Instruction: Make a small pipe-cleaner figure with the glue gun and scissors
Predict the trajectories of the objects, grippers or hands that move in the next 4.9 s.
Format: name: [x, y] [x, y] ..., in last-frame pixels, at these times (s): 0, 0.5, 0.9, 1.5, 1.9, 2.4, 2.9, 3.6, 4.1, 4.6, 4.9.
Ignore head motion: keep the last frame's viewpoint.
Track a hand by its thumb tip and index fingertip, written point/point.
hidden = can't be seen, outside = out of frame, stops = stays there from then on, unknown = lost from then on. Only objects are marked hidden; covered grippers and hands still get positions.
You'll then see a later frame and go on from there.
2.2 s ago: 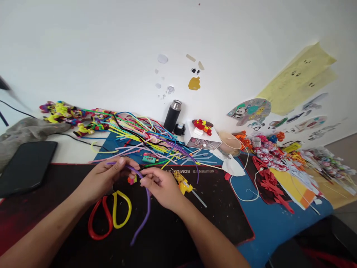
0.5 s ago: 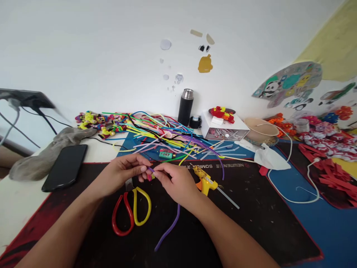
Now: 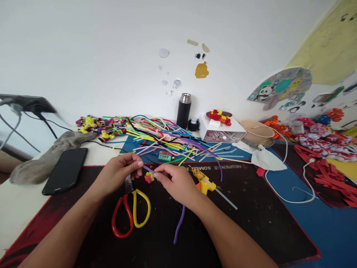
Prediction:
purple pipe cleaner: [184, 208] [154, 170] [151, 170] [127, 177] [134, 172] [134, 170] [135, 172] [141, 178] [138, 180] [135, 184] [135, 186]
bunch of multicolored pipe cleaners: [162, 138] [162, 138] [162, 138] [162, 138] [162, 138] [162, 138] [159, 136] [160, 134] stops
left hand: [149, 164]/[141, 169] [143, 160]/[144, 157] [151, 171]/[152, 169] [132, 149]/[134, 153] [131, 148]/[136, 153] [134, 149]/[139, 158] [135, 150]/[139, 160] [137, 151]/[140, 157] [140, 151]/[142, 158] [138, 151]/[140, 158] [136, 150]/[137, 156]
right hand: [154, 174]/[152, 176] [155, 172]/[153, 175] [155, 172]/[153, 176] [163, 132]/[163, 138] [169, 122]/[170, 125] [170, 126]/[173, 128] [167, 131]/[170, 129] [181, 106]/[182, 112] [176, 119]/[176, 121] [165, 126]/[166, 129] [180, 131]/[179, 133]

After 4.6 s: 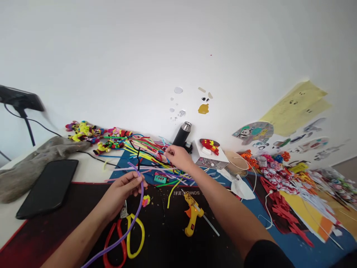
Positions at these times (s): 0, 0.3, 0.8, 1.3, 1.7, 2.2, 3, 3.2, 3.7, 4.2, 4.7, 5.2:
purple pipe cleaner: [139, 211] [138, 212] [175, 174] [171, 171] [141, 186] [143, 194] [133, 204] [133, 203] [137, 200] [137, 200] [135, 206] [134, 205]
dark red pipe cleaner: hidden [173, 151] [175, 152] [194, 145] [170, 161] [153, 166] [143, 170] [144, 170] [162, 164] [159, 166] [154, 171] [151, 174]
left hand: [146, 177]/[143, 182] [143, 175]/[141, 179] [179, 153]/[171, 158] [176, 151]/[170, 154] [163, 164]/[157, 168] [155, 170]/[152, 171] [154, 172]/[150, 175] [153, 171]/[150, 173] [151, 173]/[148, 173] [152, 170]/[151, 168] [153, 170]/[147, 174] [152, 169]/[147, 171]
right hand: [166, 150]/[166, 152] [177, 154]/[176, 156] [175, 148]/[175, 151] [196, 149]/[193, 151] [178, 168]/[177, 170] [165, 176]/[164, 178] [152, 178]/[151, 176] [153, 177]/[151, 177] [166, 167]/[165, 173] [162, 169]/[161, 176] [159, 173]/[158, 178] [155, 177]/[154, 182]

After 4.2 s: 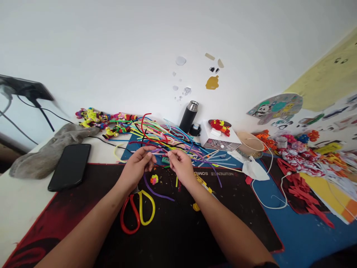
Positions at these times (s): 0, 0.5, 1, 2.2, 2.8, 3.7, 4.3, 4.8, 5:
purple pipe cleaner: [145, 179] [143, 184] [143, 183] [144, 182] [142, 186] [140, 184] [138, 183] [138, 189] [140, 190]
dark red pipe cleaner: [165, 148] [160, 152] [157, 155] [158, 158] [158, 157] [158, 158] [157, 163] stops
left hand: [157, 151]/[156, 150] [157, 151]/[153, 155] [157, 151]/[153, 153] [160, 157]/[154, 160] [156, 153]/[152, 158] [158, 154]/[152, 160] [156, 154]/[148, 160] [160, 157]/[152, 162] [164, 160]/[155, 164]
right hand: [167, 151]/[168, 157] [164, 155]/[164, 160] [161, 159]/[161, 163] [159, 159]/[160, 167] [161, 159]/[158, 165] [162, 159]/[161, 165] [161, 165]/[157, 167] [162, 168]/[161, 173] [160, 167]/[160, 170]

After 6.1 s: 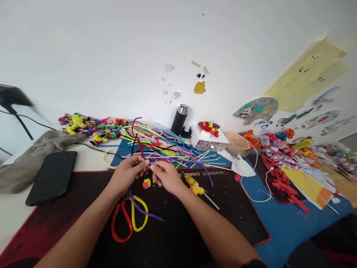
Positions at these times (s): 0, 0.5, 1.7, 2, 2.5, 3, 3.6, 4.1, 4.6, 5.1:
purple pipe cleaner: [131, 194] [132, 194] [128, 198] [128, 198] [115, 204] [135, 195] [140, 194] [147, 190] [147, 192] [142, 193]
dark red pipe cleaner: [150, 165] [152, 165] [142, 167] [140, 167] [140, 172] [142, 168] [148, 168] [145, 169] [146, 169] [143, 171]
left hand: [152, 161]/[145, 166] [152, 161]/[148, 165] [135, 148]/[136, 154] [134, 148]/[134, 153] [138, 149]/[138, 155] [137, 149]/[136, 154] [141, 152]/[146, 155] [146, 155]/[143, 161] [148, 158]/[139, 161] [143, 154]/[136, 160]
right hand: [150, 164]/[149, 171] [149, 165]/[149, 171] [134, 172]/[140, 178] [137, 171]/[141, 175] [127, 178]/[136, 183] [136, 175]/[141, 180] [142, 174]/[147, 180] [142, 172]/[143, 176] [146, 170]/[143, 178] [137, 177]/[139, 184]

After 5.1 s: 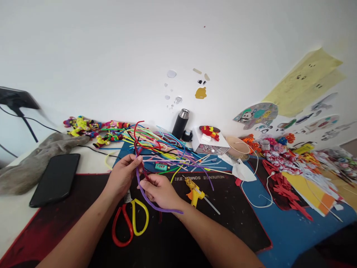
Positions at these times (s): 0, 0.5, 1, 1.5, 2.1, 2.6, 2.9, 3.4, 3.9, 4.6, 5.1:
purple pipe cleaner: [144, 196] [142, 190] [170, 132] [179, 147] [179, 147] [179, 147] [179, 147] [179, 147] [179, 147] [179, 147] [174, 150]
dark red pipe cleaner: [145, 174] [142, 171] [168, 141] [178, 132] [136, 160] [121, 156] [128, 159] [135, 159] [137, 160] [140, 158] [129, 139]
left hand: [145, 157]/[138, 163] [141, 155]/[135, 160] [127, 148]/[132, 151] [132, 150]/[133, 153] [143, 157]/[144, 162] [120, 144]/[121, 154] [125, 146]/[128, 156] [138, 152]/[140, 160] [133, 150]/[136, 157] [139, 153]/[140, 154] [113, 145]/[116, 145]
right hand: [139, 180]/[141, 188] [132, 180]/[135, 189] [163, 146]/[168, 153] [176, 135]/[176, 140] [141, 174]/[146, 177] [158, 161]/[158, 164] [168, 147]/[166, 151] [143, 173]/[149, 175] [151, 170]/[154, 176] [158, 168]/[158, 169] [173, 153]/[171, 155]

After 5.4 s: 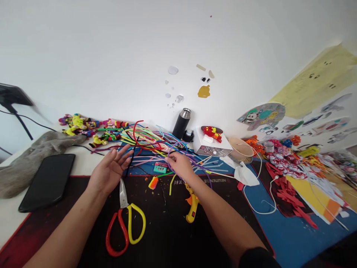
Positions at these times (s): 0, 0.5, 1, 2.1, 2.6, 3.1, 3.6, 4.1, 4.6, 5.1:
purple pipe cleaner: [170, 155] [178, 152] [140, 162] [148, 145] [148, 144] [145, 144] [144, 145] [144, 146] [144, 152] [144, 154]
left hand: [117, 150]/[122, 146] [141, 160]/[147, 156] [148, 164]/[148, 167] [148, 161]/[147, 166] [149, 163]/[148, 168] [150, 162]/[149, 168] [150, 163]/[149, 170] [151, 163]/[149, 169] [152, 165]/[150, 173] [151, 167]/[150, 172]
right hand: [166, 158]/[167, 159] [176, 154]/[174, 158] [154, 171]/[154, 174] [162, 160]/[162, 162] [168, 147]/[168, 145] [168, 146]/[170, 149] [171, 136]/[173, 143] [176, 133]/[175, 137] [165, 158]/[168, 160] [164, 162]/[163, 162]

